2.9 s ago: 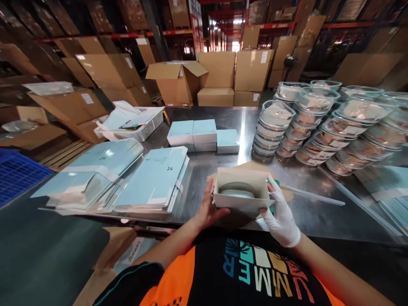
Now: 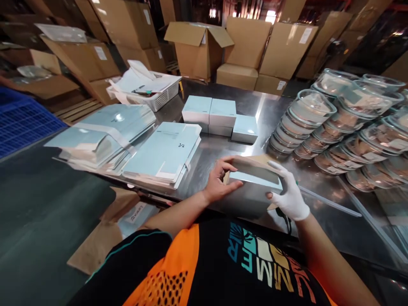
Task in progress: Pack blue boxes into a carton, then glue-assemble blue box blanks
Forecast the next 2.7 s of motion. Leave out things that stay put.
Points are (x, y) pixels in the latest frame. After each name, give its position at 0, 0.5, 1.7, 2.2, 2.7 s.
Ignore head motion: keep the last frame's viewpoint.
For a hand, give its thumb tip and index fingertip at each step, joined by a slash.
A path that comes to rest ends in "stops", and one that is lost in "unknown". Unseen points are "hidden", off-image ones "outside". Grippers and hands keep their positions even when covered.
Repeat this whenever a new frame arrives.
light blue box with a bowl inside: (250, 189) (248, 191) (253, 119) stops
light blue box blank: (163, 151) (163, 151) hidden (266, 181) (278, 175)
left hand: (242, 185)/(234, 170) (245, 193)/(251, 184) unknown
right hand: (265, 192)/(269, 171) (264, 196)/(261, 184) (261, 139)/(262, 134) unknown

